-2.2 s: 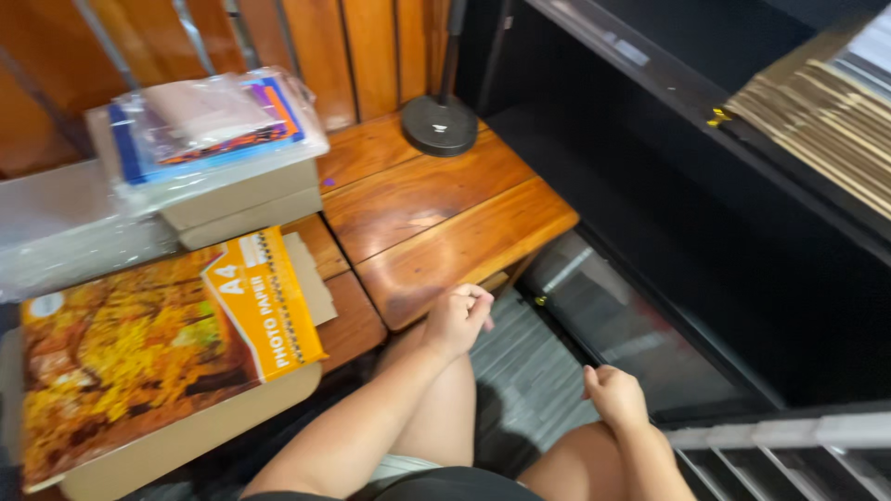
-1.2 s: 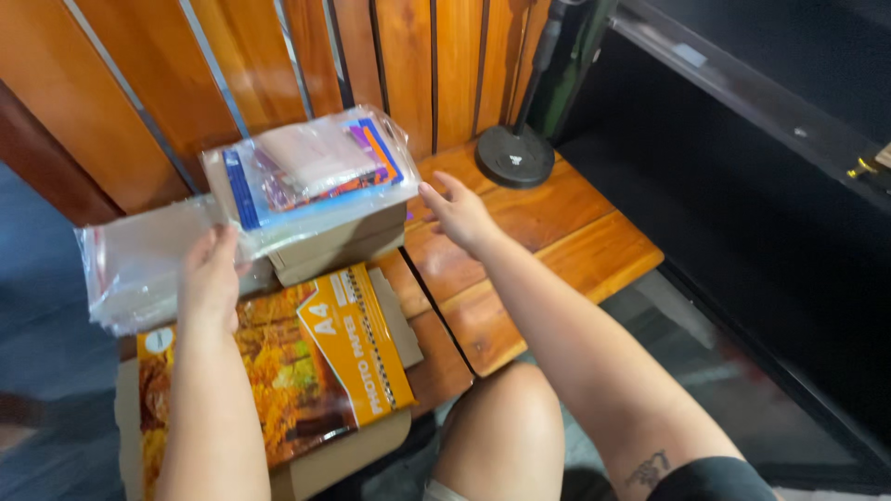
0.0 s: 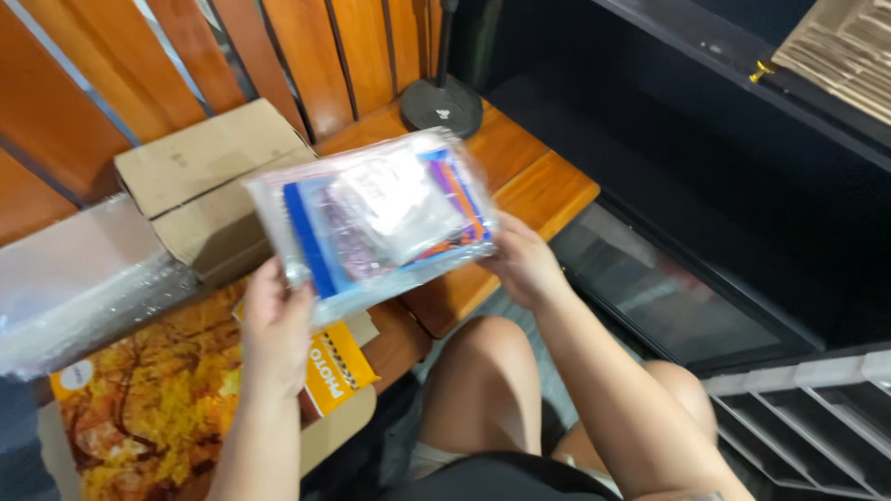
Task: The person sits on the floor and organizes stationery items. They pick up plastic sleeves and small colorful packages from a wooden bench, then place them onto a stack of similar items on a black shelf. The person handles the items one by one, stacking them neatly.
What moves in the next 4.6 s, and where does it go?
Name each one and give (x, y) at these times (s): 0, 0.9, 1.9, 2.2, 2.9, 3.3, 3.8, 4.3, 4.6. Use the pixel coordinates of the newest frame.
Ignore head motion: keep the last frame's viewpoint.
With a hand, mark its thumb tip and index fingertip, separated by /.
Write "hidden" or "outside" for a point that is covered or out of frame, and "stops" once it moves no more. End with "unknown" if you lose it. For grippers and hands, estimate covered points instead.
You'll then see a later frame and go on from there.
small pinkish pack of clear bags: (394, 206) (498, 217) (388, 197) (399, 199) (405, 193) stops
purple and orange packets: (448, 212) (524, 245) (498, 220) (500, 220) (499, 218) (504, 215) (501, 197) (505, 187) (521, 191)
blue printed package: (317, 244) (444, 228) (449, 227) (449, 225) (517, 261) (514, 259) (506, 236) (498, 222) (476, 227)
flat pack of clear plastic sleeves: (401, 288) (499, 272) (495, 269) (496, 270) (522, 271) (524, 268) (519, 256) (514, 259) (514, 262)
clear sleeve pack with white label: (390, 280) (497, 265) (495, 263) (560, 192) stops
left hand: (313, 284)/(293, 251) (415, 237)/(410, 223) (368, 217)/(358, 222) (407, 228)/(364, 215) (504, 270)/(492, 237) (495, 265)/(491, 233) (489, 246)/(487, 215) (491, 231)/(486, 200) (488, 252)/(459, 214)
right hand: (484, 232)/(478, 208) (563, 263)/(561, 247) (566, 267)/(566, 256) (562, 266)/(562, 256) (540, 273)/(563, 246) (547, 271)/(576, 243) (551, 265)/(568, 245) (557, 282)/(571, 262) (575, 281)/(572, 267)

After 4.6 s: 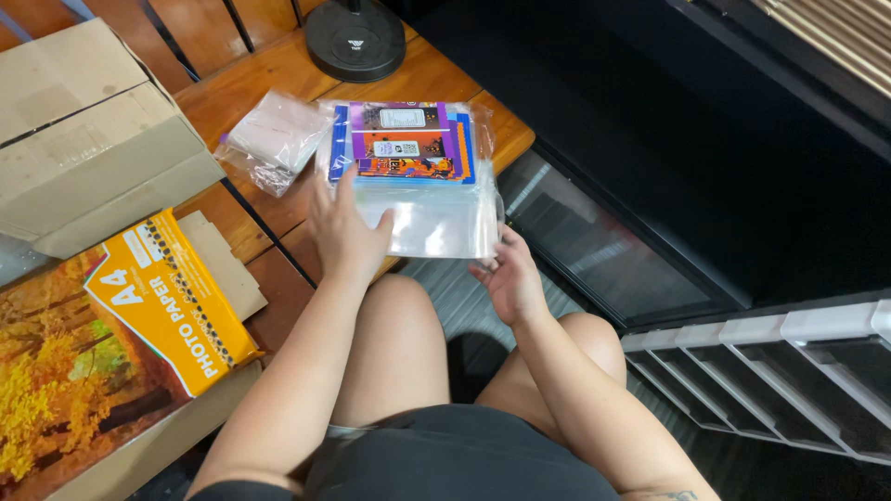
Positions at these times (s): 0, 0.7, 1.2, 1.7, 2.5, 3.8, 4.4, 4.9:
flat pack of clear plastic sleeves: (425, 223) (411, 219) (413, 222) (437, 268) outside outside outside outside
left hand: (390, 212)/(354, 168) (338, 214)/(330, 207) (334, 219)/(324, 213) (349, 281)/(347, 255) outside outside outside outside
right hand: (494, 244)/(494, 227) (484, 221)/(486, 209) (501, 229)/(498, 218) (532, 294)/(526, 278) outside outside outside outside

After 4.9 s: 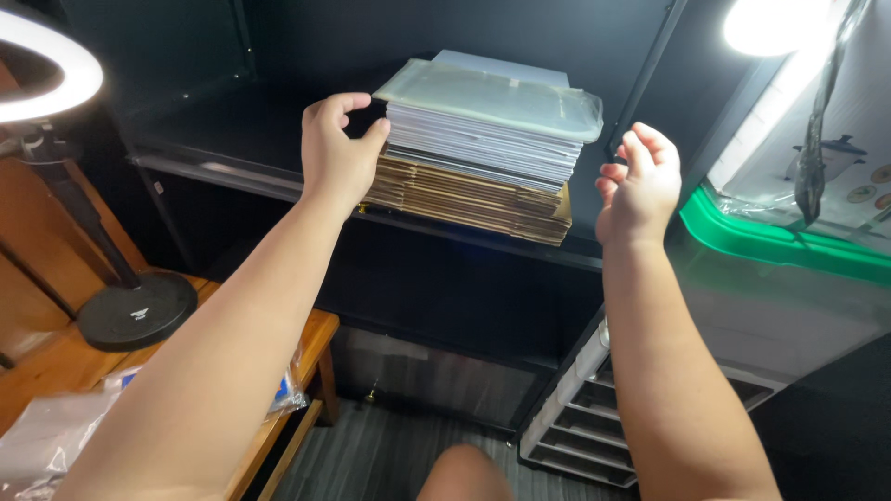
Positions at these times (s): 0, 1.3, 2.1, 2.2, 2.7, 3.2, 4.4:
purple and orange packets: (160, 396) (160, 396) (196, 425) (201, 431) (214, 431) (215, 399) (229, 376)
blue printed package: (128, 379) (128, 379) (143, 495) outside (188, 491) (200, 446) (232, 411)
clear sleeve pack with white label: (290, 397) (211, 438) (228, 479) (231, 486) (244, 485) (255, 455) (215, 455)
left hand: (385, 122)/(370, 99) (157, 475)/(104, 463) outside outside (212, 498)/(135, 491) (209, 461)/(146, 459) outside/(115, 498)
right hand: (631, 138)/(636, 128) (286, 416)/(295, 385) (298, 438)/(307, 419) (303, 441)/(312, 424) (303, 445)/(316, 418) (309, 446)/(321, 417) (304, 422)/(311, 399)

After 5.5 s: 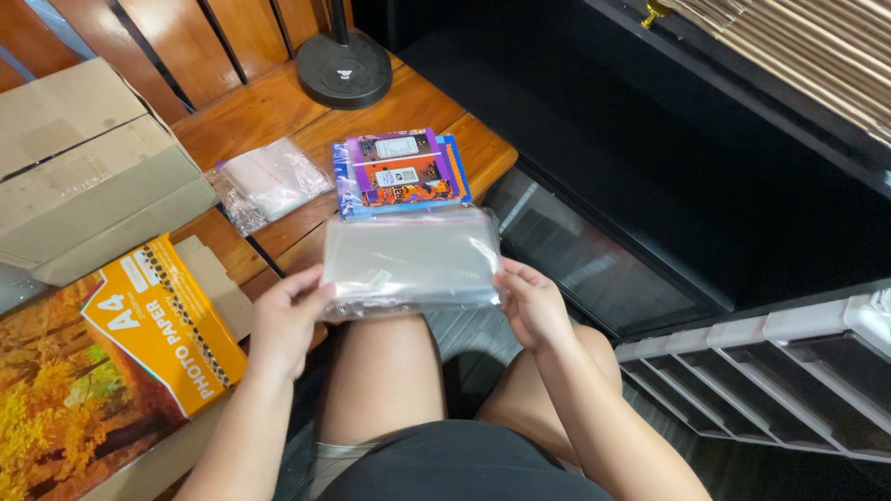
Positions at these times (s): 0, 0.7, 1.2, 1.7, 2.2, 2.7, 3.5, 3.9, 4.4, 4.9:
clear sleeve pack with white label: (412, 262) (504, 214) outside outside outside outside outside outside outside hidden
left hand: (333, 283)/(317, 267) (357, 271)/(329, 226) outside outside outside outside outside outside (479, 210)/(476, 186) (361, 242)/(343, 224)
right hand: (488, 273)/(490, 258) (650, 278)/(648, 233) outside outside outside outside outside outside (684, 163)/(681, 152) (496, 213)/(497, 198)

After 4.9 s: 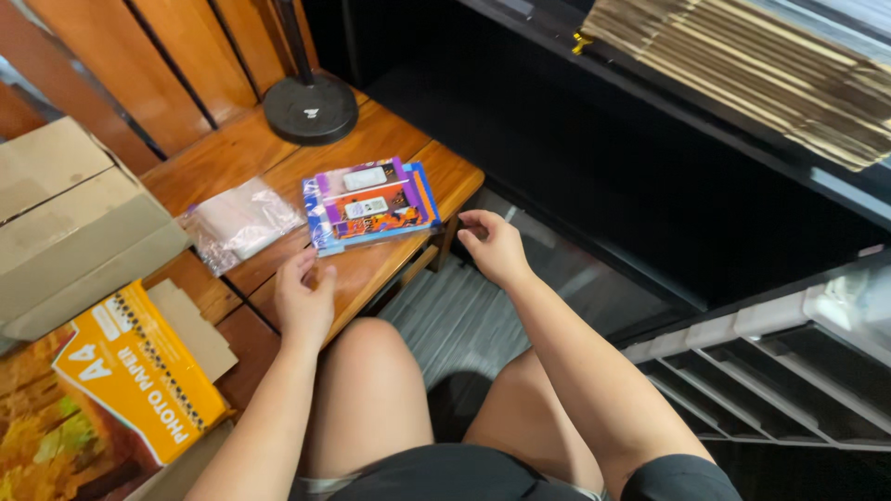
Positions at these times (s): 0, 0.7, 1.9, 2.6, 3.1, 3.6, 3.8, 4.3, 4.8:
purple and orange packets: (372, 198) (372, 198) (379, 221) (367, 196) stops
blue printed package: (365, 237) (345, 242) (385, 271) (372, 267) (357, 270) (345, 266) (342, 265) (338, 267) (334, 291)
left hand: (332, 270)/(314, 253) (349, 264)/(319, 239) (378, 267)/(365, 249) (352, 260)/(322, 236) (358, 324)/(324, 283) (350, 321)/(329, 290) (351, 319)/(331, 292) (348, 317)/(335, 297) (342, 338)/(333, 321)
right hand: (461, 231)/(462, 217) (433, 239)/(438, 218) (446, 278)/(450, 254) (447, 291)/(450, 269) (429, 314)/(442, 271) (434, 305)/(439, 273) (434, 303)/(435, 276) (432, 302)/(433, 283) (443, 317)/(445, 302)

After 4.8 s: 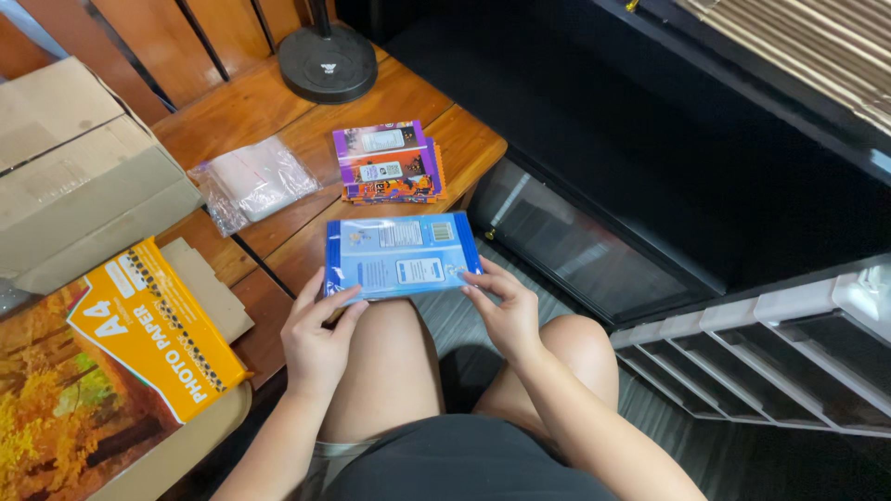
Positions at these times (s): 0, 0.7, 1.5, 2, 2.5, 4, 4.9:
purple and orange packets: (387, 163) (387, 163) (387, 163) (387, 163) (387, 163) (387, 163) (384, 186)
blue printed package: (402, 255) (575, 101) outside outside outside hidden hidden
left hand: (363, 304)/(354, 287) (447, 196)/(424, 150) outside outside outside (373, 212)/(356, 186) (379, 231)/(366, 205)
right hand: (465, 288)/(467, 273) (702, 212)/(717, 193) outside outside outside (523, 180)/(524, 162) (411, 228)/(413, 192)

